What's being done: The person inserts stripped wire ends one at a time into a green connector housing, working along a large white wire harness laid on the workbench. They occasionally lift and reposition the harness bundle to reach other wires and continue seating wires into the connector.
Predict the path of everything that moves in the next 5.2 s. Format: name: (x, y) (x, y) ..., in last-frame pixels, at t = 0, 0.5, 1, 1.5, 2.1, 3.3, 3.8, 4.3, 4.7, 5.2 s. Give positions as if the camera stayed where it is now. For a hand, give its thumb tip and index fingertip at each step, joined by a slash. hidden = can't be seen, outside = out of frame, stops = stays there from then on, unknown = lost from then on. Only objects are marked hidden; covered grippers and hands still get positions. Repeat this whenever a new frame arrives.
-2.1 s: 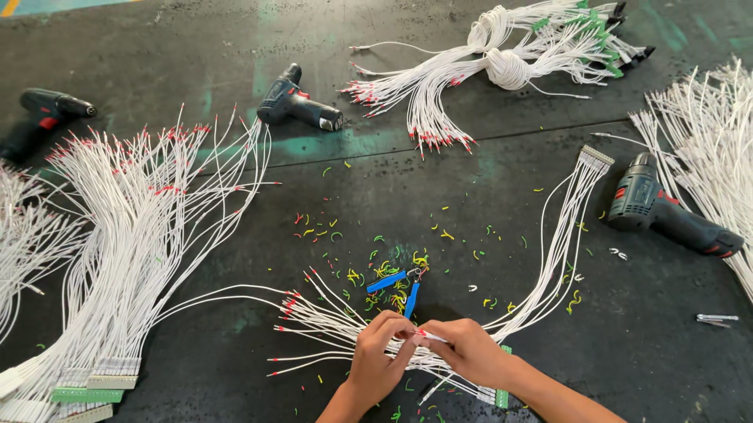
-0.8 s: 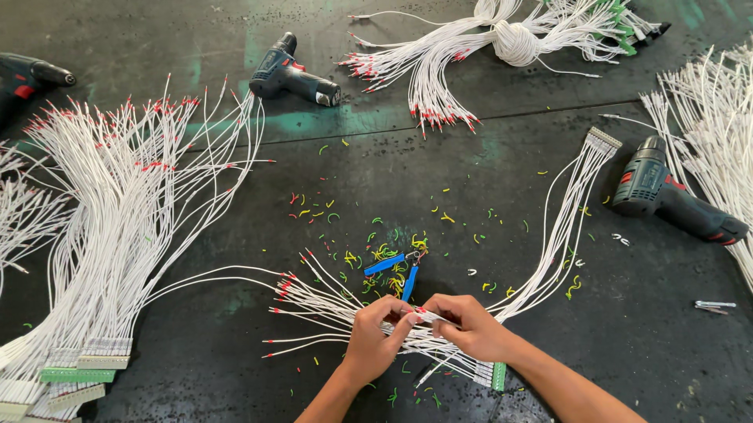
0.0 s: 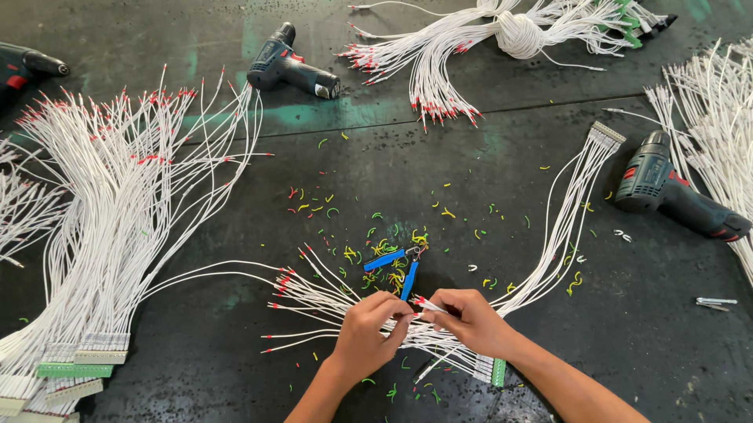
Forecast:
white wire harness with grey connector: (552, 255) (526, 230) (521, 217) (530, 218) (533, 228) (534, 246) (533, 249) (538, 250) (542, 258) (542, 262)
left hand: (408, 319)/(406, 315) (388, 294)/(387, 289) (387, 280)/(385, 275) (396, 277)/(394, 269) (397, 289)/(394, 280) (394, 312)/(395, 305) (398, 307)/(395, 299) (397, 302)/(398, 298) (402, 314)/(400, 309) (400, 319)/(399, 313)
right hand: (428, 315)/(433, 322) (405, 293)/(413, 301) (405, 280)/(407, 282) (412, 279)/(411, 278) (412, 294)/(412, 295) (418, 304)/(412, 315) (409, 314)/(403, 309) (421, 309)/(410, 305) (425, 317)/(413, 311) (424, 315)/(422, 321)

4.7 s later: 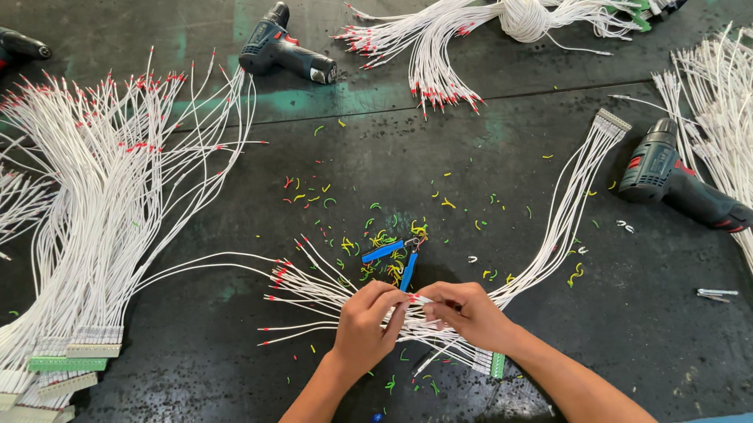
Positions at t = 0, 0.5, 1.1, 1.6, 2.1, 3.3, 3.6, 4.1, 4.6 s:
white wire harness with grey connector: (552, 244) (551, 249) (558, 252) (564, 253) (566, 252) (572, 248) (573, 248) (587, 254) (588, 255)
left hand: (404, 305)/(402, 299) (403, 309)/(401, 303) (405, 313)/(404, 303) (412, 311)/(409, 305) (416, 312)/(414, 308) (429, 310)/(429, 306) (430, 312)/(428, 303) (434, 303)/(432, 297) (441, 305)/(438, 301)
right hand: (428, 307)/(415, 300) (427, 305)/(425, 310) (426, 315)/(427, 316) (430, 318)/(430, 313) (434, 314)/(436, 308) (442, 313)/(442, 314) (438, 315)/(440, 314) (499, 323)/(506, 309) (479, 317)/(480, 310)

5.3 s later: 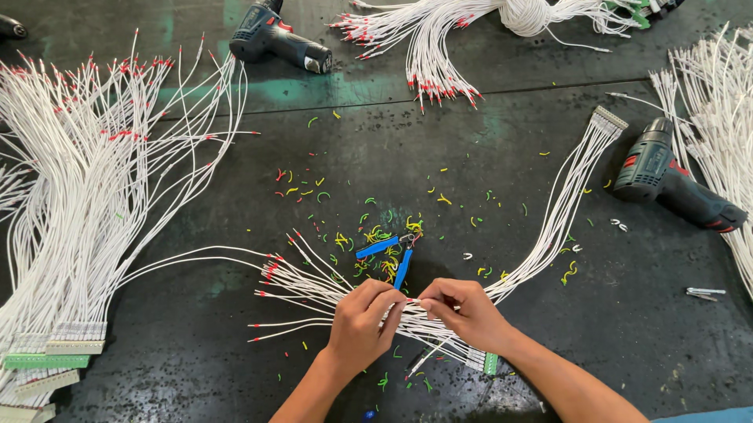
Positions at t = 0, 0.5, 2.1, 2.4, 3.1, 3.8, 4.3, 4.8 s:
white wire harness with grey connector: (546, 243) (542, 243) hidden outside hidden hidden hidden hidden
white wire harness with green connector: (404, 324) (404, 324) (404, 324) (404, 324) (372, 311) (394, 353) (447, 349) (514, 388)
left hand: (403, 304)/(399, 298) (398, 313)/(400, 304) (389, 284)/(386, 267) (384, 294)/(384, 281) (409, 322)/(411, 303) (380, 349)/(380, 332) (383, 338)/(388, 335) (432, 346)/(435, 331)

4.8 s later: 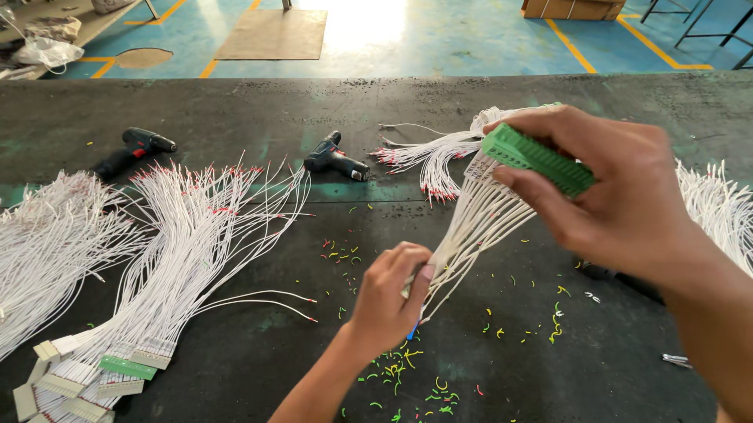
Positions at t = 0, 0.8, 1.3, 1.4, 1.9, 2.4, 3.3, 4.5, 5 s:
white wire harness with green connector: (461, 235) (511, 260) (495, 347) (481, 347) (479, 354) (511, 350) (509, 339) stops
left hand: (425, 274)/(426, 260) (450, 327)/(447, 332) (436, 394)/(424, 391) (432, 384)/(423, 381) (415, 318)/(422, 311) (412, 308)/(415, 308) (416, 317)/(415, 313) stops
right hand: (504, 168)/(512, 120) (603, 155)/(606, 124) (467, 350)/(456, 319) (442, 378)/(425, 341) (417, 362)/(423, 350) (432, 332)/(431, 334) (434, 318)/(438, 323) (431, 320)/(432, 321) (431, 327)/(435, 329)

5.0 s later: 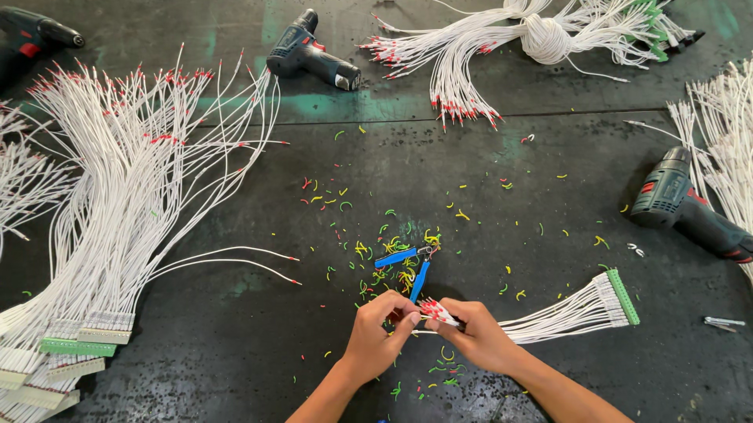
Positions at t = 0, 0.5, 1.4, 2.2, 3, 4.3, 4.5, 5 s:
white wire harness with green connector: (526, 329) (529, 328) (531, 331) (533, 333) (536, 338) (532, 343) stops
left hand: (416, 315)/(412, 313) (411, 313)/(408, 310) (414, 322)/(414, 317) (421, 328)/(421, 322) (419, 320)/(418, 314) (420, 334)/(421, 330) stops
right hand: (431, 325)/(436, 325) (439, 318)/(433, 315) (443, 318)/(446, 323) (439, 325)/(444, 328) (439, 332)/(440, 324) (438, 334)/(442, 334) (440, 338)/(449, 333) (439, 336)/(443, 335)

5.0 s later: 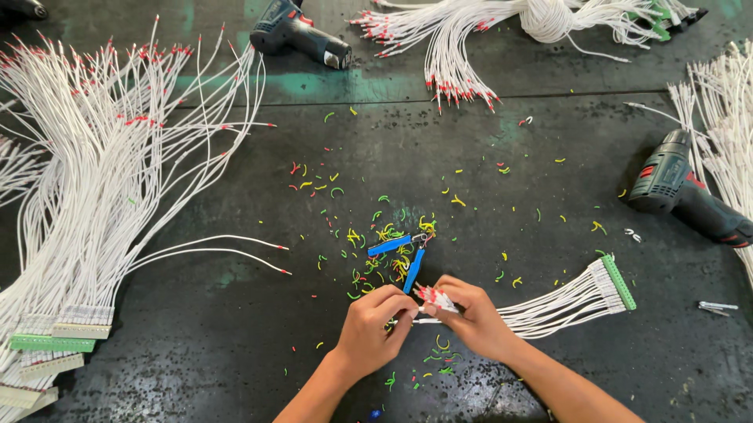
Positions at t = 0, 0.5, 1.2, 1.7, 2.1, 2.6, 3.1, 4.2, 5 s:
right hand: (428, 310)/(432, 310) (426, 310)/(437, 306) (442, 310)/(438, 310) (450, 284)/(442, 284) (458, 303)/(450, 293) (440, 315)/(442, 307) (434, 314)/(435, 317) (430, 313)/(440, 316) (429, 314)/(429, 317)

